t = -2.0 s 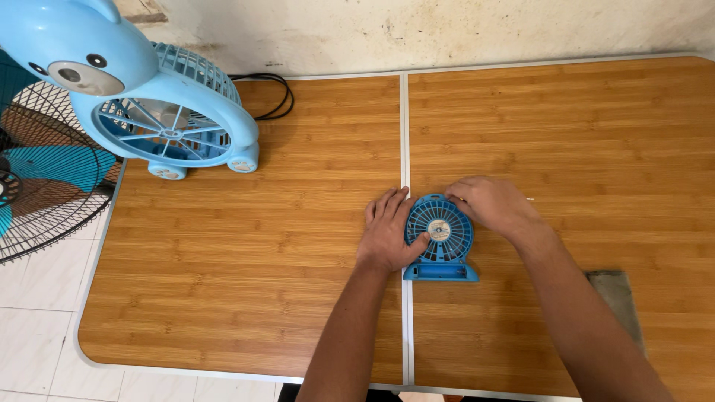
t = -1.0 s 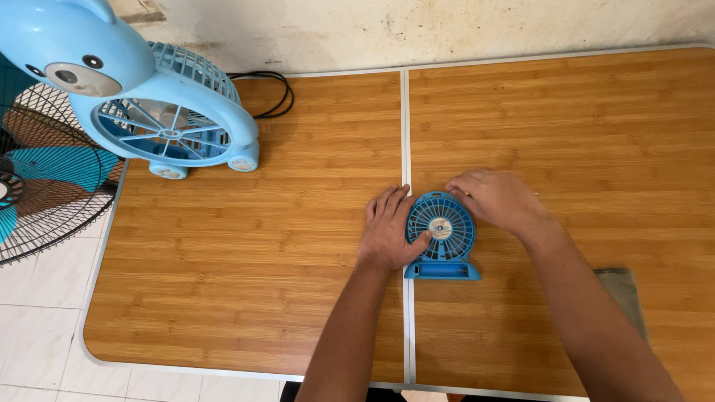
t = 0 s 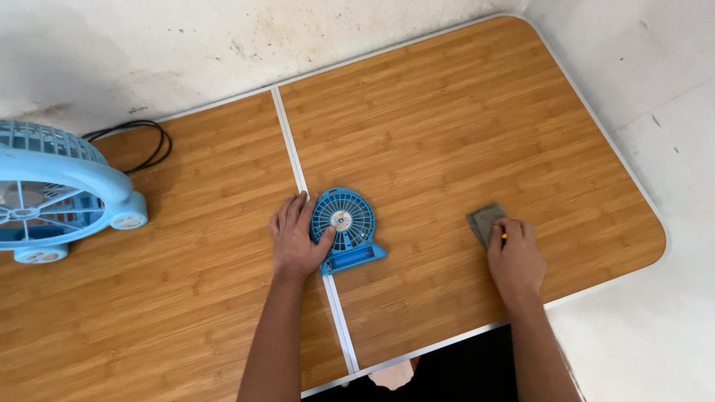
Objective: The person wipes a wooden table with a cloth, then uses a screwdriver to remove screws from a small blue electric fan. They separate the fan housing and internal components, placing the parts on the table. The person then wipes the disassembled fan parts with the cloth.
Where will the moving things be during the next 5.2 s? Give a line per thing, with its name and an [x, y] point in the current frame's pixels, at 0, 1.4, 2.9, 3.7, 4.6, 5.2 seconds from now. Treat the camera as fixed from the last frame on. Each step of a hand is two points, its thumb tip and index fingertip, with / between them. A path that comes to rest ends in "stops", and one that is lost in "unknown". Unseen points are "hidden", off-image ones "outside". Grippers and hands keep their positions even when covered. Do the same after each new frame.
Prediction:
black and yellow screwdriver: [504, 236] hidden [438, 179] [342, 168] [339, 176] [339, 175]
folded grey-green cloth: [487, 226] [400, 200] [454, 214] stops
right hand: [495, 226]/[499, 224] [379, 171]/[377, 168] [426, 180]/[430, 163] [329, 173]/[336, 163] [325, 181]/[334, 172] [325, 180]/[333, 168]

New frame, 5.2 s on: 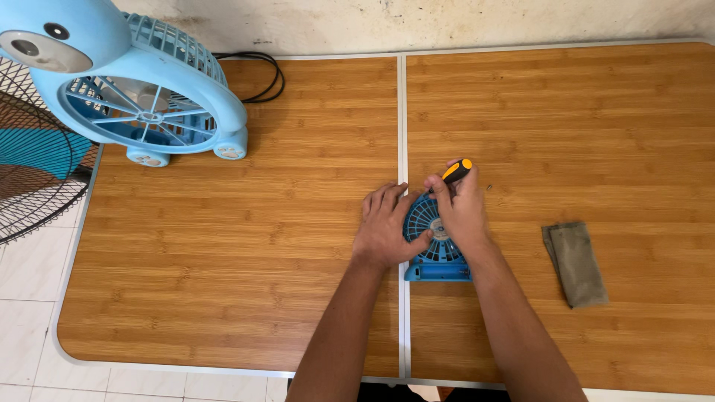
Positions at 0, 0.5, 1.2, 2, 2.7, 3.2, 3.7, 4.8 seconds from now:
black and yellow screwdriver: [450, 176] [435, 177] [434, 174] [423, 171] [428, 184] [429, 177] stops
right hand: [434, 177]/[446, 166] [416, 188]/[442, 144] [421, 177]/[440, 158] [418, 178]/[420, 152] [422, 180]/[426, 168] [421, 185]/[421, 156] [422, 187]/[420, 166] [416, 187]/[423, 164]

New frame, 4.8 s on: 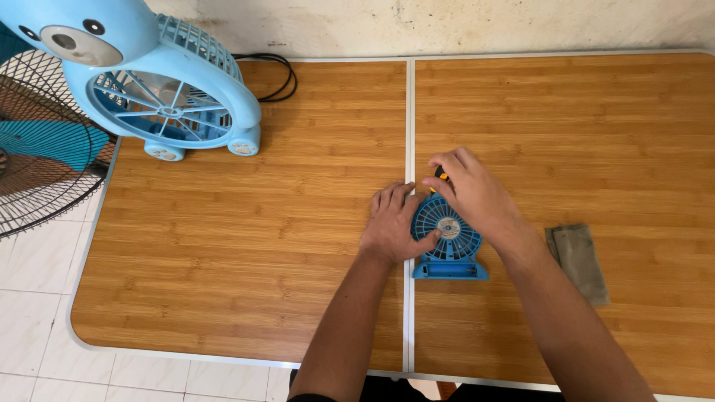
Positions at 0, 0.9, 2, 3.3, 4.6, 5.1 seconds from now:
small blue fan: [448, 233] [449, 233] [451, 239] [427, 240] stops
black and yellow screwdriver: [439, 175] [438, 177] [452, 185] [476, 210] [460, 211] [469, 211]
left hand: [438, 234]/[423, 192] [439, 233]/[424, 192] [473, 259]/[427, 198] [457, 272]/[440, 209] stops
right hand: [425, 184]/[432, 163] [430, 192]/[424, 150] [442, 190]/[447, 168] [455, 218]/[475, 204] [454, 225]/[455, 200] [461, 222]/[459, 199]

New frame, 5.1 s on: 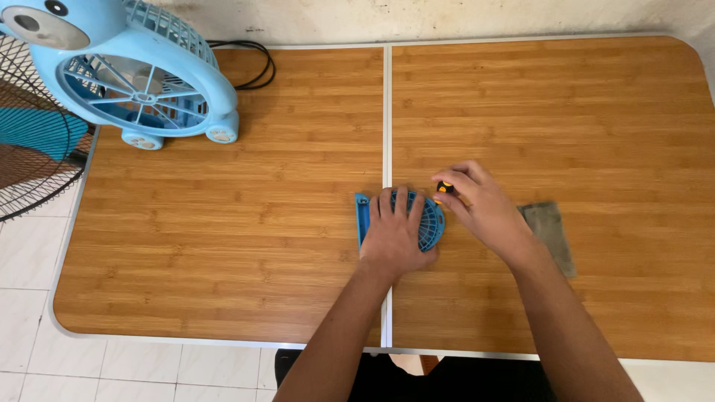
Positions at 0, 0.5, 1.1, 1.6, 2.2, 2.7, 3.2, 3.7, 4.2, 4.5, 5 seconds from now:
black and yellow screwdriver: [444, 189] [447, 194] [446, 201] [445, 209] [449, 205] [445, 205] [447, 206] [450, 202] [451, 203] [482, 211] hidden
left hand: [433, 249]/[417, 192] [429, 253]/[420, 192] [412, 257]/[393, 211] stops
right hand: [435, 200]/[434, 177] [445, 204]/[439, 179] [446, 212]/[443, 185] [445, 222]/[441, 193] [443, 216]/[441, 191] [442, 217]/[437, 193] [442, 218]/[441, 192] [447, 212]/[452, 183] [450, 212]/[454, 187] [466, 209]/[462, 193] [437, 220]/[437, 209]

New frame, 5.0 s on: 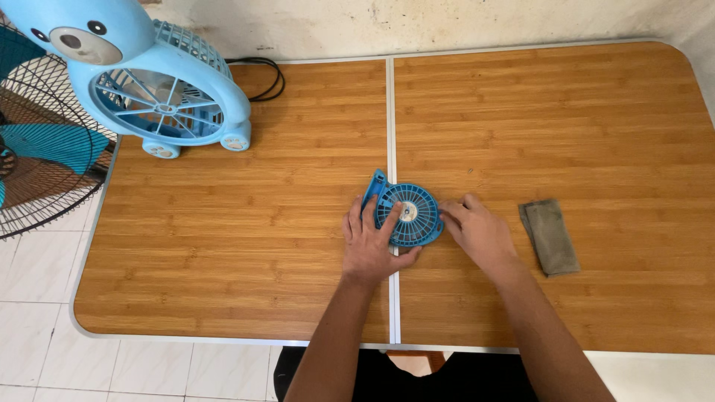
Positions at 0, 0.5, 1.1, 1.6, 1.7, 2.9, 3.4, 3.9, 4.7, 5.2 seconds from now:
black and yellow screwdriver: hidden hidden [468, 203] [474, 202] [479, 201] [467, 198] [470, 198] [459, 199] [443, 202] [443, 204]
right hand: [443, 219]/[443, 208] [446, 220]/[445, 211] [458, 210]/[466, 187] [462, 210]/[475, 189] [463, 206]/[472, 193] [451, 205]/[459, 190] [454, 207]/[464, 190] [446, 204]/[461, 180] [441, 215]/[434, 191] [437, 210]/[430, 195]

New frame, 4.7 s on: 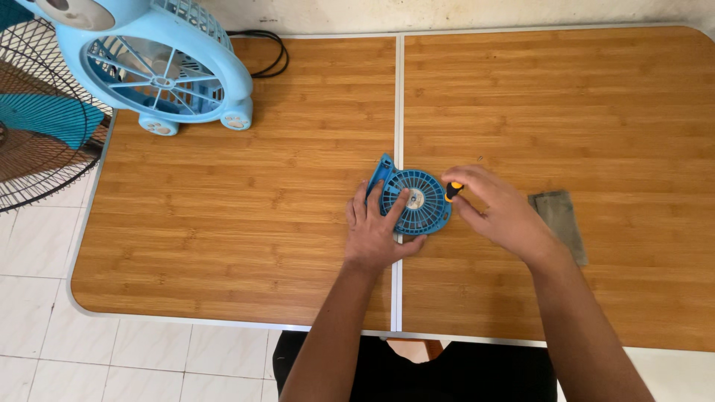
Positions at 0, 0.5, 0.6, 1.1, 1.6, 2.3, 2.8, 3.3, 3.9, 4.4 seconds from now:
black and yellow screwdriver: [452, 191] [453, 193] [453, 193] [454, 190] [459, 186] [469, 186] hidden hidden hidden hidden
right hand: [450, 205]/[444, 179] [446, 199]/[440, 184] [448, 199]/[435, 181] [449, 199]/[438, 171] [459, 195]/[452, 170] [478, 194]/[471, 171] [452, 210]/[452, 197] [455, 208]/[452, 199] [488, 176]/[487, 171] [491, 168]/[490, 161]

